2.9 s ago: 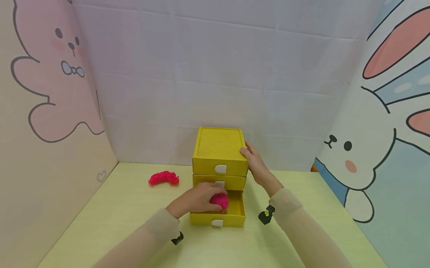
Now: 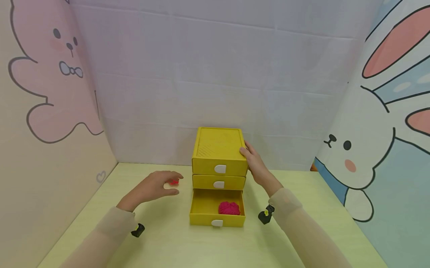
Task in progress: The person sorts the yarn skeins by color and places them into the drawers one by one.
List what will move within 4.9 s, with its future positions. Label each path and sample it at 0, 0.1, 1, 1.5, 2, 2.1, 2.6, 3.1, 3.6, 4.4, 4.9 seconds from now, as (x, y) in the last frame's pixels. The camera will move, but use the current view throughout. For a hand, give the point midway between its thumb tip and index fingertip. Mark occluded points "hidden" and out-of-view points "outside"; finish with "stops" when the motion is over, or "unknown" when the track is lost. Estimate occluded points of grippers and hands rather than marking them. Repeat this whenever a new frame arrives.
red-pink yarn skein: (171, 181) (171, 181) (171, 181) (165, 178) (168, 180) (168, 182) (171, 183) (182, 188) (199, 197) (210, 204) (211, 206)
left hand: (179, 187) (176, 185) (167, 178) (167, 180) (167, 183) (168, 184) (171, 185) (184, 189) (198, 197) (211, 206) (214, 208)

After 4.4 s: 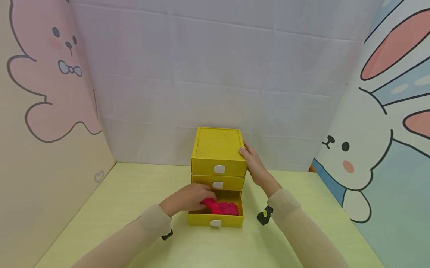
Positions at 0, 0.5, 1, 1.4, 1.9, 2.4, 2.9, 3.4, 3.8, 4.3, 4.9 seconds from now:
yellow drawer with white tab: (216, 212) (216, 212) (216, 212) (216, 212) (216, 212) (216, 212) (216, 212) (216, 212) (216, 213) (216, 210) (216, 203)
left hand: (210, 206) (212, 208) (210, 207) (215, 205) (221, 216) (220, 228) (219, 229) (217, 228) (215, 225) (216, 222) (217, 210)

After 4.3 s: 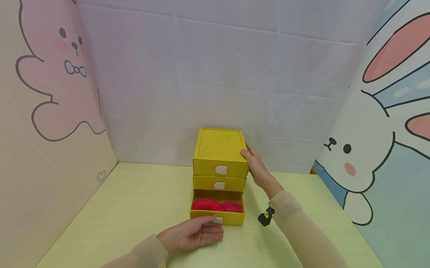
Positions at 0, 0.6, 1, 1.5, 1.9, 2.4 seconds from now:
yellow drawer with white tab: (218, 211) (218, 204) (218, 201) (218, 199) stops
left hand: (217, 222) (218, 210) (218, 205) (219, 203) (218, 201) (219, 199)

